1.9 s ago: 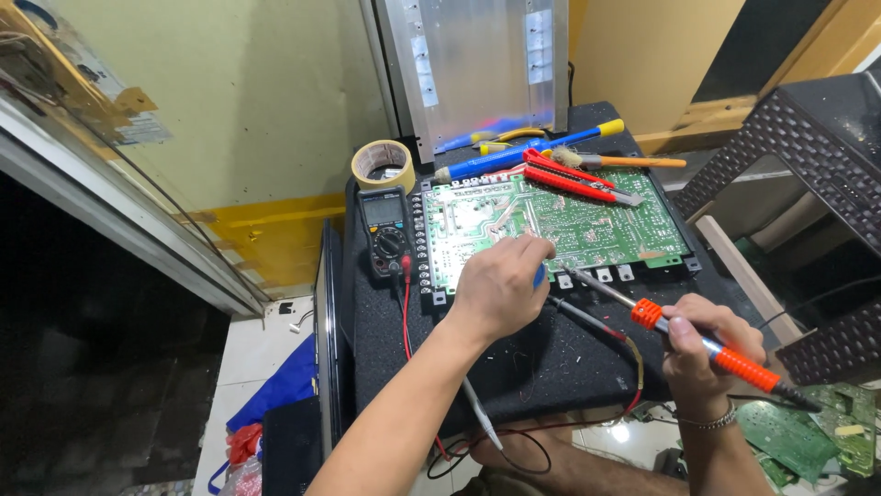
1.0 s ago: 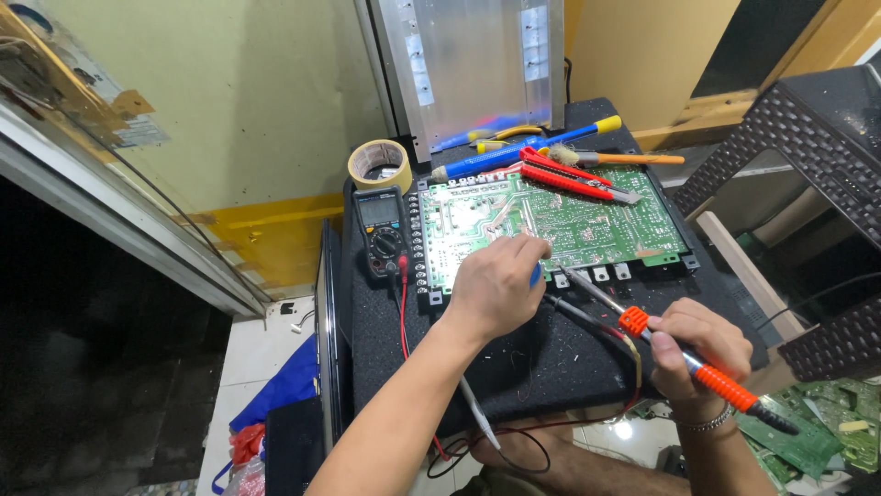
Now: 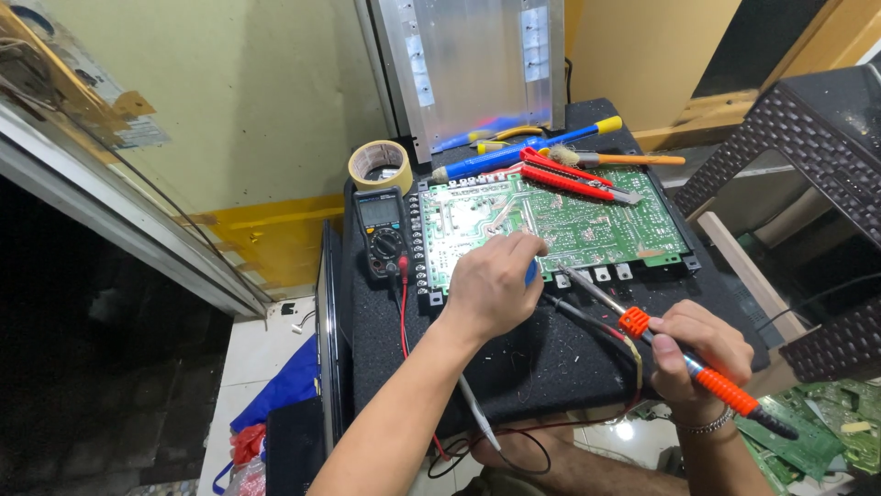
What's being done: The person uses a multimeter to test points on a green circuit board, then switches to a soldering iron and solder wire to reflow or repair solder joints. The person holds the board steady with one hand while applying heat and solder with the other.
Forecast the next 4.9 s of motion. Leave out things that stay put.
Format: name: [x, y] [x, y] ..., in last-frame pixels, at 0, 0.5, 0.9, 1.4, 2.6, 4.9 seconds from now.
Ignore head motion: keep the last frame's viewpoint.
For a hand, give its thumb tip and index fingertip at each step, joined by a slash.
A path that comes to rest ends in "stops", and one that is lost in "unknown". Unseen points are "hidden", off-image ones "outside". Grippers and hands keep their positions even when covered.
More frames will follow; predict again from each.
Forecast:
orange-handled soldering iron: [654, 336] [654, 337] [654, 335] [652, 336] [663, 317] [597, 172]
blue solder wire spool: [530, 273] [529, 273] [529, 273] [532, 276] [532, 267] [519, 245]
left hand: [529, 267]/[539, 251] [527, 268]/[538, 250] [527, 268]/[537, 250] [532, 271]/[541, 250] [533, 255]/[538, 240] [525, 238]/[525, 224]
right hand: [659, 334]/[656, 325] [659, 333]/[657, 328] [661, 333]/[657, 326] [661, 332]/[656, 325] [662, 318]/[668, 326] [600, 214]/[592, 195]

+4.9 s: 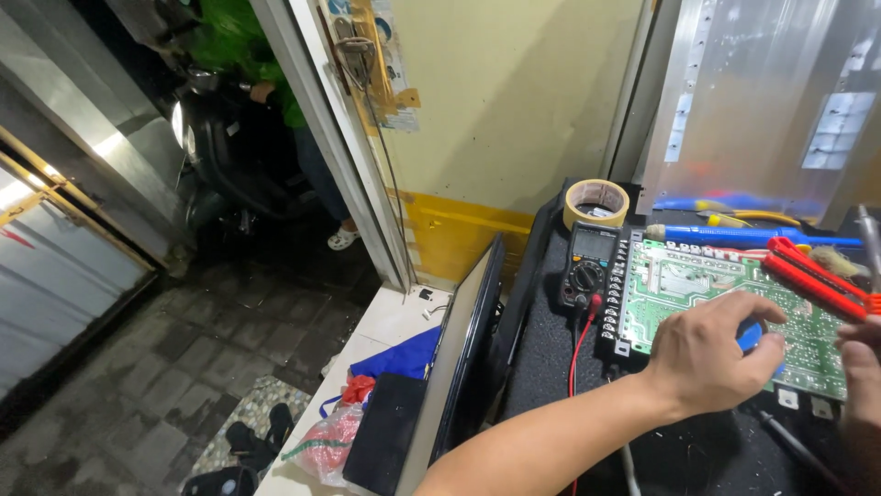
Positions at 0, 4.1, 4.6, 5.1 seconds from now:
orange-handled soldering iron: [876, 296] hidden outside outside
blue solder wire spool: [752, 339] [749, 345] [714, 326] [716, 332]
left hand: [766, 334]/[769, 320] [757, 333]/[764, 319] [723, 317]/[723, 313] [719, 325]/[713, 321]

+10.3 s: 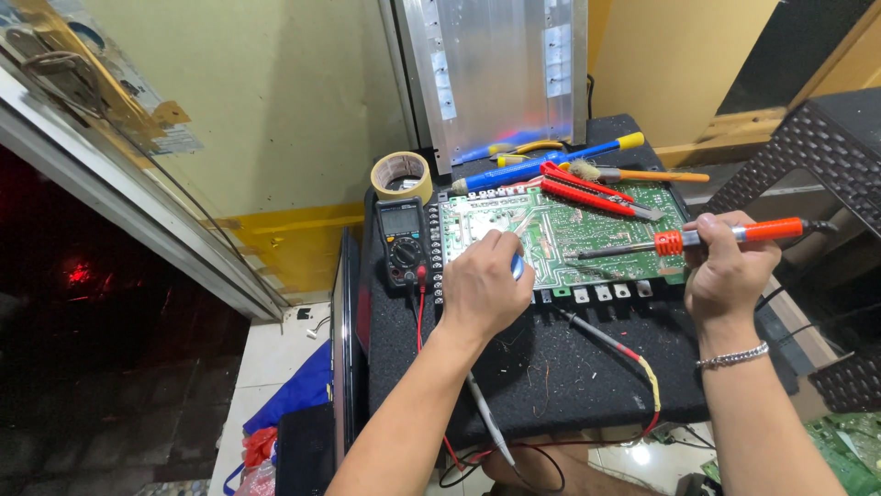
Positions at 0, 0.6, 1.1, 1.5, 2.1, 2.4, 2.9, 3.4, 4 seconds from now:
orange-handled soldering iron: [690, 240] [687, 242] [688, 242] [687, 243] [692, 242] [689, 242] [689, 243] [691, 241] [768, 228]
right hand: [709, 222]/[704, 231] [709, 224]/[704, 233] [707, 225]/[703, 233] [708, 224]/[702, 234] [711, 224]/[708, 237] [708, 226]/[705, 235] [708, 225]/[704, 234] [712, 223]/[708, 235] [811, 214]/[788, 230]

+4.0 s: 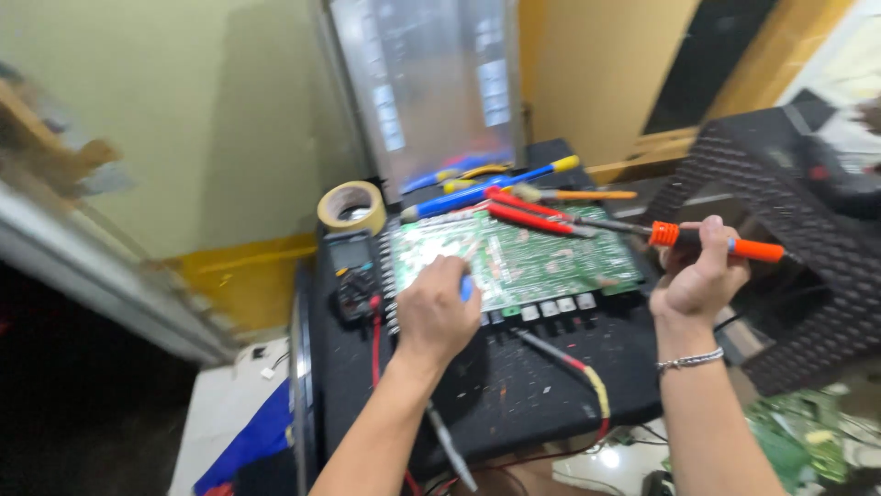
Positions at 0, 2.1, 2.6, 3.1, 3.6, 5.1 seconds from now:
orange-handled soldering iron: [687, 238] hidden hidden [620, 237] [599, 258] [603, 262]
blue solder wire spool: [467, 288] [444, 267] [446, 266] [444, 274] [456, 279] [457, 279]
left hand: [470, 285]/[466, 274] [438, 258]/[436, 255] [440, 263]/[437, 254] [451, 271]/[444, 264] [459, 277]/[451, 273] [459, 276]/[454, 272]

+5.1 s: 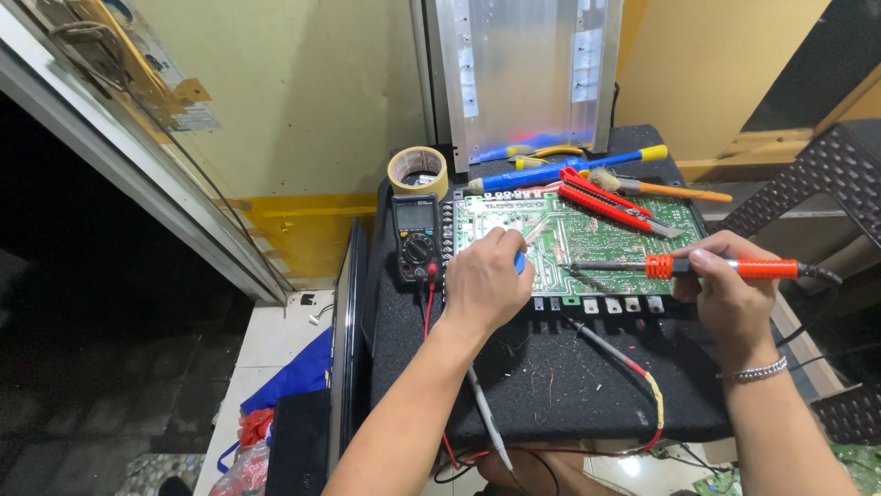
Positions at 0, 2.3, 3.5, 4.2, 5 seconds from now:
orange-handled soldering iron: [683, 267] [686, 278] [679, 296] [686, 293] [669, 294]
left hand: [521, 259]/[516, 254] [539, 264]/[531, 240] [525, 267]/[519, 252] [514, 261]/[510, 252] [517, 265]/[511, 253]
right hand: [704, 255]/[686, 261] [700, 279]/[690, 261] [693, 298]/[684, 283] [704, 299]/[692, 281] [686, 303]/[677, 283]

